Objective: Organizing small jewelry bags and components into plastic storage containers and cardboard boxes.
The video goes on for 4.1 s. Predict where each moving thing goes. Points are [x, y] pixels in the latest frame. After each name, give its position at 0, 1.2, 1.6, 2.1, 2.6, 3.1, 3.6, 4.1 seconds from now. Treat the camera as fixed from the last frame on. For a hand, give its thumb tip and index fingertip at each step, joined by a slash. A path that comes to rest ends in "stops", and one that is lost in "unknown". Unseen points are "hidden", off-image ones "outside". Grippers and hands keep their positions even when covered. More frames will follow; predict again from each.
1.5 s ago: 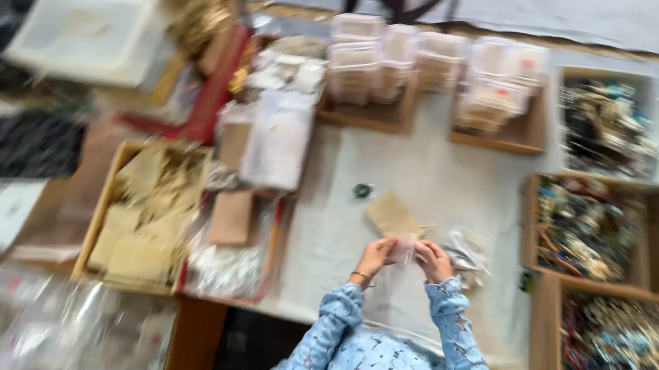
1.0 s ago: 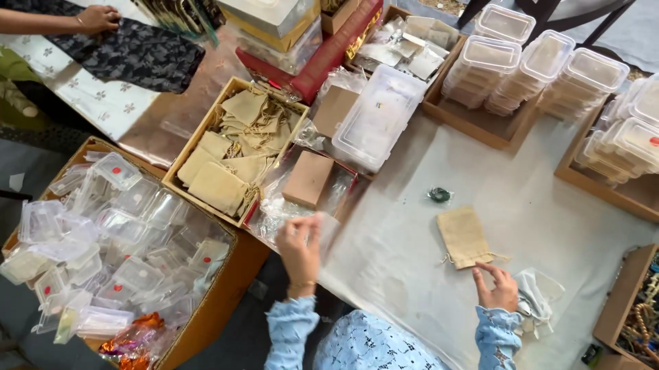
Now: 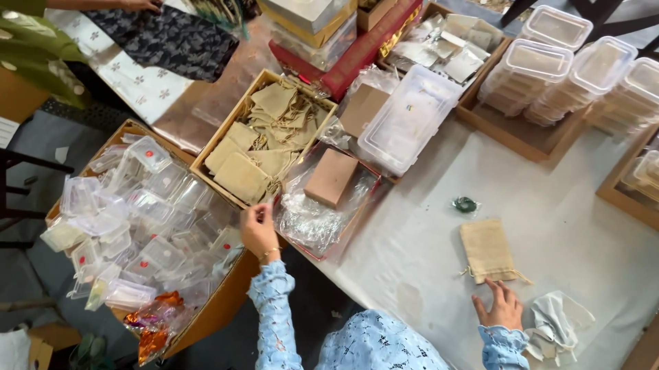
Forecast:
beige drawstring pouch: [487, 250] [487, 250] [500, 266] [521, 286] [495, 296] [509, 295] [492, 311] [491, 306]
left hand: [268, 204]/[265, 207] [285, 207]/[280, 211] [411, 251]/[406, 247] [485, 293]/[483, 284] [474, 286]/[474, 267] [500, 299]/[501, 290] [488, 327]/[516, 289] [492, 325]/[500, 282]
right hand: [474, 298]/[488, 278] [474, 305]/[491, 286] [491, 307]/[508, 286] [479, 287]/[481, 284] [499, 303]/[505, 307] [501, 306]/[505, 295] [489, 309]/[491, 300] [495, 304]/[493, 292]

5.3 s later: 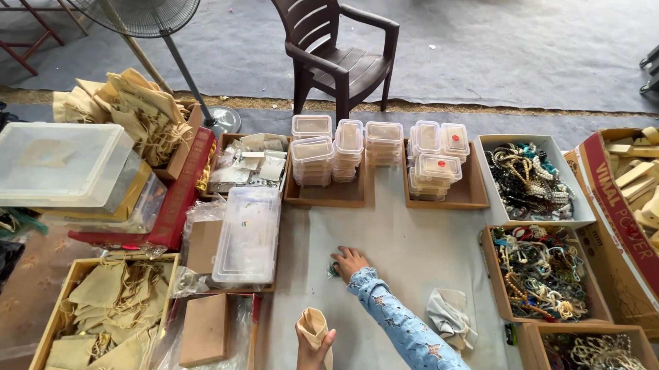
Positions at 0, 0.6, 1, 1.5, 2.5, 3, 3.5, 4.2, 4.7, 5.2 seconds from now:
beige drawstring pouch: [315, 331] [318, 331] [319, 334] [318, 337] [362, 305] [382, 310] [384, 313] [385, 312] [384, 310] [376, 310]
green bead jewelry in clear wrapper: [335, 269] [339, 275] [338, 280] [340, 285] [402, 301] [400, 308] [401, 309] hidden hidden hidden
left hand: [334, 332]/[309, 313] [335, 332]/[313, 315] [337, 334]/[315, 318] [335, 336]/[315, 321] [368, 320]/[355, 281] [391, 323]/[383, 286] [394, 330]/[386, 289] [395, 329]/[386, 288] [394, 324]/[381, 285] [356, 300]/[339, 283]
right hand: [335, 267]/[332, 254] [337, 282]/[335, 267] [336, 283]/[336, 265] [335, 289]/[336, 274] [398, 294]/[395, 287] [390, 303]/[390, 290] [387, 305]/[398, 285] [388, 308]/[389, 284] [388, 298]/[390, 289] [391, 304]/[397, 280]

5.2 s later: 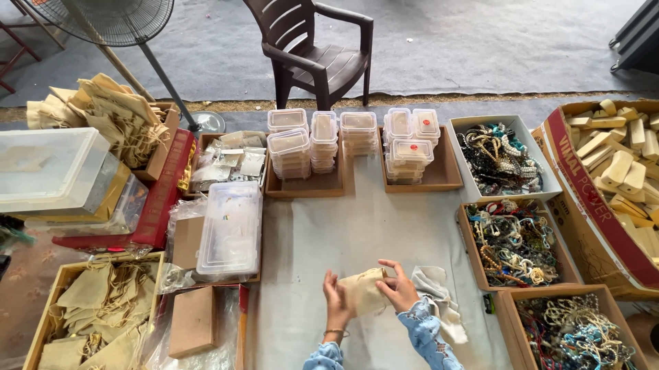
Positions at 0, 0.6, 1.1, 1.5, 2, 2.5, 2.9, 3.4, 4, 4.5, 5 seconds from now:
left hand: [344, 283]/[327, 270] [357, 285]/[358, 286] [357, 285]/[359, 286] [362, 287]/[363, 287] [363, 289]/[363, 285] [372, 306]/[367, 293] [373, 300]/[371, 293] [371, 294]/[367, 289] [368, 292]/[370, 291] [369, 296]/[367, 291] [364, 294]/[361, 287]
right hand: [376, 284]/[382, 261] [375, 283]/[379, 259] [371, 286]/[375, 261] [374, 291]/[371, 263] [379, 285]/[375, 257] [379, 295]/[360, 269] [376, 293]/[357, 270] [375, 290]/[386, 264] [379, 289]/[382, 266] [375, 295]/[379, 272] [387, 154]/[406, 77]

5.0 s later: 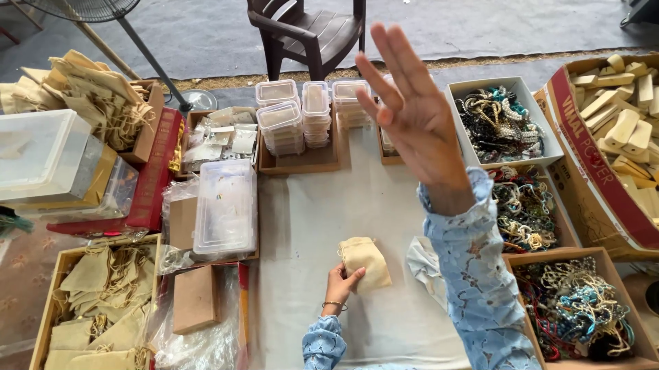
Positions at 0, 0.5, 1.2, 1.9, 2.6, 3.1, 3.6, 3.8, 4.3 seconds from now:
beige drawstring pouch: [366, 264] [364, 256] [370, 257] [376, 255] [371, 254] [371, 255] [370, 254] [374, 255] [377, 263]
left hand: [364, 268]/[361, 262] [364, 263]/[363, 258] [369, 267]/[367, 263] [380, 278]/[374, 262] [371, 265]/[367, 259] [366, 260]/[364, 258] [366, 256]/[363, 254] [359, 258]/[363, 256] [362, 263]/[364, 254]
right hand: [378, 122]/[396, 36] [380, 260]/[376, 255] [379, 264]/[376, 258] [386, 259]/[382, 253] [381, 260]/[377, 253] [380, 256]/[378, 254] [382, 258]/[380, 254] [385, 259]/[382, 253] [389, 258]/[383, 255]

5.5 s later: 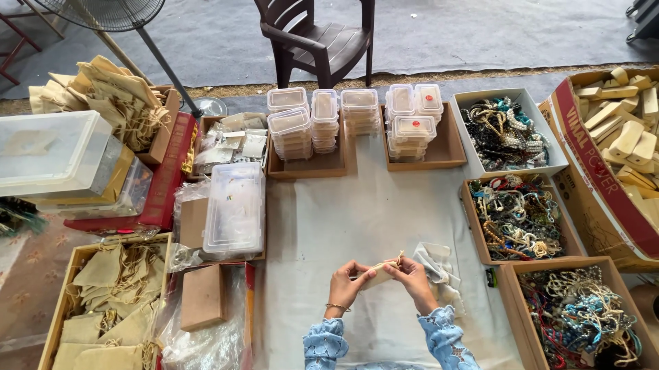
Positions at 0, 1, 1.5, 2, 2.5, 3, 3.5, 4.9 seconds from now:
beige drawstring pouch: [378, 273] [387, 288] [385, 285] [376, 280] [329, 244] [306, 230] [290, 217] [297, 220]
left hand: [374, 272]/[367, 272] [384, 293]/[388, 275] [381, 292]/[386, 276] [372, 287]/[375, 271] [329, 252]/[324, 238] [302, 233]/[301, 221] [288, 223]/[286, 212] [300, 227]/[283, 220]

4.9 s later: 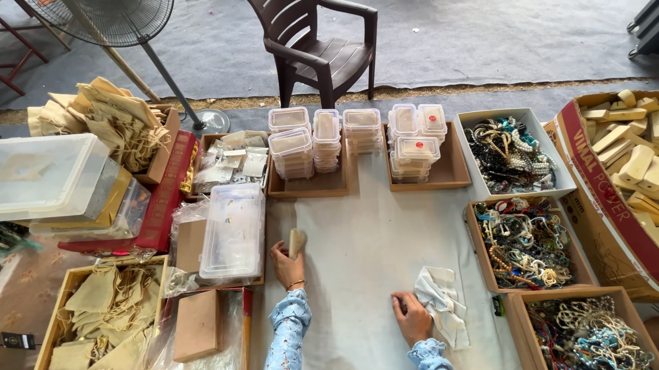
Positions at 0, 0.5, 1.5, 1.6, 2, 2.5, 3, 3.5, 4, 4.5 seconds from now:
crumpled white cloth: [442, 299] [442, 299] [435, 281] [421, 289] [394, 307] [380, 302] [382, 304] [385, 302] [366, 295] [401, 294]
left hand: [300, 251]/[282, 243] [312, 257]/[297, 240] [348, 291]/[335, 274] [362, 297]/[354, 281] [394, 310]/[382, 288] [371, 299]/[374, 296] [373, 295]/[375, 288] [378, 300]/[376, 291] [364, 290]/[359, 275] [387, 300]/[394, 292]
right hand: [394, 297]/[395, 295] [394, 297]/[394, 294] [425, 292]/[422, 279] [424, 291]/[419, 280] [398, 290]/[393, 281] [385, 305]/[378, 296] [388, 300]/[380, 294] [391, 297]/[386, 285] [445, 291]/[442, 282] [404, 297]/[400, 283]

